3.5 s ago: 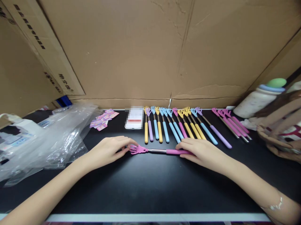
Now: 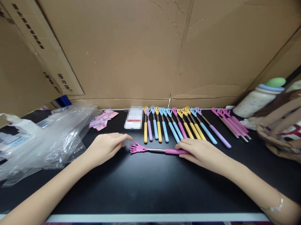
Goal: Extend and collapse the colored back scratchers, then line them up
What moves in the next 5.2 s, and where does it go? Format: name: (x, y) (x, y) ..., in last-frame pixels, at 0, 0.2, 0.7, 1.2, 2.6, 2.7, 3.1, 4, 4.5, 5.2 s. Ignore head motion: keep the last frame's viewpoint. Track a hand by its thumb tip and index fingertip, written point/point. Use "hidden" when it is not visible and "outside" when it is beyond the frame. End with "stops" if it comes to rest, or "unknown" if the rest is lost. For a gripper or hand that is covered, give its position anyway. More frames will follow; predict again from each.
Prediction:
pink back scratcher: (162, 151) (162, 151) (159, 152) (193, 113) (219, 126) stops
pink scratcher claw with metal shaft: (225, 122) (225, 122) (225, 122) (225, 122) (225, 122) (225, 122) (225, 122) (234, 123) (196, 110) (152, 159)
pink handle sleeve: (231, 127) (231, 127) (231, 127) hidden hidden hidden hidden hidden (211, 114) (168, 154)
left hand: (121, 142)/(131, 141) (123, 141)/(130, 141) (125, 142)/(130, 142) (125, 143)/(129, 143) (126, 145)/(125, 146) (126, 145)/(125, 147) (126, 145)/(126, 147) (126, 145)/(125, 147) (127, 144)/(126, 145) (133, 148)/(133, 150)
right hand: (180, 153)/(177, 152) (180, 153)/(177, 152) (176, 155)/(174, 153) (211, 120)/(208, 117) (223, 125)/(229, 126) (226, 125)/(231, 126) (226, 126)/(230, 127) (230, 121)/(232, 118) (212, 121)/(209, 116) (176, 160)/(171, 162)

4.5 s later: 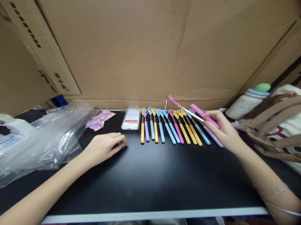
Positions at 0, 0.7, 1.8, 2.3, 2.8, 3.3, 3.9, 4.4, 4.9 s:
pink scratcher claw with metal shaft: (189, 112) (148, 158) (147, 155) (147, 156) (145, 155) (145, 155) (146, 155) (141, 154) (139, 153)
pink handle sleeve: (204, 116) (164, 154) (177, 145) (178, 145) (173, 148) (173, 148) (171, 147) (171, 147) (171, 150)
left hand: (124, 144)/(123, 145) (129, 148)/(129, 150) (125, 146)/(125, 148) (123, 147)/(122, 149) (122, 146)/(121, 148) (137, 150)/(135, 151) (144, 155)/(144, 154) (141, 153)/(141, 153) (140, 152)/(139, 151)
right hand: (205, 122)/(203, 117) (172, 159)/(166, 161) (182, 148)/(176, 151) (182, 149)/(175, 151) (180, 154)/(176, 156) (179, 153)/(175, 156) (178, 152)/(174, 154) (178, 147)/(174, 148) (174, 150)/(174, 149)

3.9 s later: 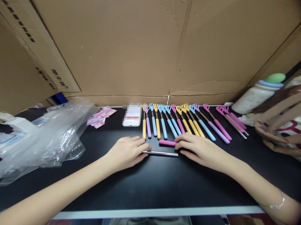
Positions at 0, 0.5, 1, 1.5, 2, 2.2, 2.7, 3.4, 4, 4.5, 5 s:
pink scratcher claw with metal shaft: (148, 152) (143, 151) (142, 150) (135, 136) (135, 132) (135, 132) (135, 133) (135, 134) (135, 135) stops
pink handle sleeve: (174, 144) (175, 144) (174, 147) (183, 128) (178, 129) (178, 131) (178, 132) (179, 132) (179, 136) stops
left hand: (147, 152)/(147, 151) (143, 151)/(143, 150) (142, 149)/(141, 148) (138, 137)/(137, 135) (135, 134)/(135, 132) (135, 134)/(136, 132) (134, 134)/(137, 132) (135, 135)/(137, 133) (135, 136)/(138, 134) stops
right hand: (182, 149)/(177, 151) (181, 144)/(177, 145) (178, 147)/(177, 146) (184, 130)/(181, 128) (179, 130)/(176, 129) (179, 132)/(176, 131) (180, 134)/(177, 132) (180, 134)/(179, 133) (179, 136)/(177, 135) stops

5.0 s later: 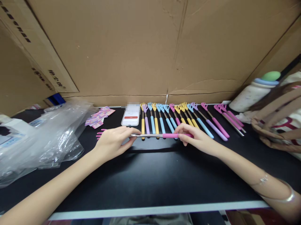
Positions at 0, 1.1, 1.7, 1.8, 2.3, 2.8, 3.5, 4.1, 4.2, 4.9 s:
pink scratcher claw with metal shaft: (134, 136) (135, 137) (135, 137) (135, 137) (135, 137) (134, 137) (133, 138) (137, 140) (138, 140) (132, 139)
pink handle sleeve: (178, 136) (179, 137) (179, 137) (178, 136) (179, 134) (179, 136) (179, 140) (179, 139) (178, 139) (179, 142)
left hand: (134, 136)/(138, 134) (136, 137)/(138, 135) (137, 138)/(139, 136) (137, 138)/(139, 136) (136, 137)/(137, 138) (136, 138)/(137, 138) (137, 139)/(139, 137) (136, 140)/(138, 140) (137, 140)/(138, 141) (135, 140)/(139, 136)
right hand: (177, 135)/(175, 135) (178, 135)/(176, 137) (177, 137)/(176, 136) (177, 137)/(176, 136) (180, 135)/(178, 134) (181, 137)/(177, 136) (179, 138)/(177, 139) stops

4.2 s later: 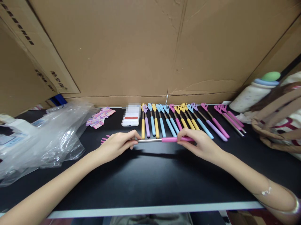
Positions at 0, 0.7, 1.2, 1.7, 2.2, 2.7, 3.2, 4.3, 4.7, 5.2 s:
pink scratcher claw with metal shaft: (138, 141) (133, 139) (137, 141) (140, 143) (140, 142) (138, 140) (135, 142) (137, 139) (139, 137) (139, 139)
pink handle sleeve: (178, 139) (179, 142) (179, 141) (178, 140) (178, 139) (178, 140) (178, 147) (178, 140) stops
left hand: (137, 140)/(138, 141) (135, 140)/(139, 137) (139, 142)/(140, 140) (140, 143)/(141, 145) (139, 144)/(142, 141) (139, 141)/(139, 140) (136, 139)/(142, 136) (139, 139)/(141, 136) (139, 137)/(138, 135) (139, 139)/(136, 139)
right hand: (179, 140)/(179, 142) (178, 140)/(177, 141) (177, 140)/(175, 140) (177, 139)/(175, 140) (177, 143)/(174, 139) (176, 142)/(172, 138) (175, 148)/(171, 149) (177, 142)/(171, 136) (179, 138)/(178, 138) (178, 141)/(177, 140)

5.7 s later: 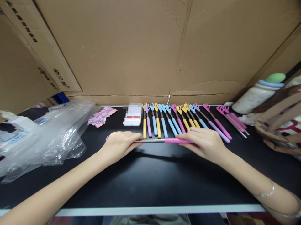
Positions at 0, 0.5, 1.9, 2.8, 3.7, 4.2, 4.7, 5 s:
pink scratcher claw with metal shaft: (141, 141) (142, 145) (134, 142) (137, 144) (143, 151) (142, 146) (139, 147) (141, 145)
pink handle sleeve: (181, 141) (181, 141) (179, 145) (180, 147) (180, 150) (179, 147) (178, 154) (179, 148)
left hand: (141, 141)/(138, 142) (142, 145)/(141, 147) (137, 139)/(141, 136) (142, 144)/(142, 141) (145, 151)/(147, 157) (143, 145)/(144, 145) stops
right hand: (181, 141)/(177, 137) (182, 140)/(180, 137) (178, 147)/(175, 143) (176, 148)/(176, 151) (178, 152)/(178, 147) (178, 149)/(176, 146) (175, 150)/(174, 161) (175, 147)/(174, 147)

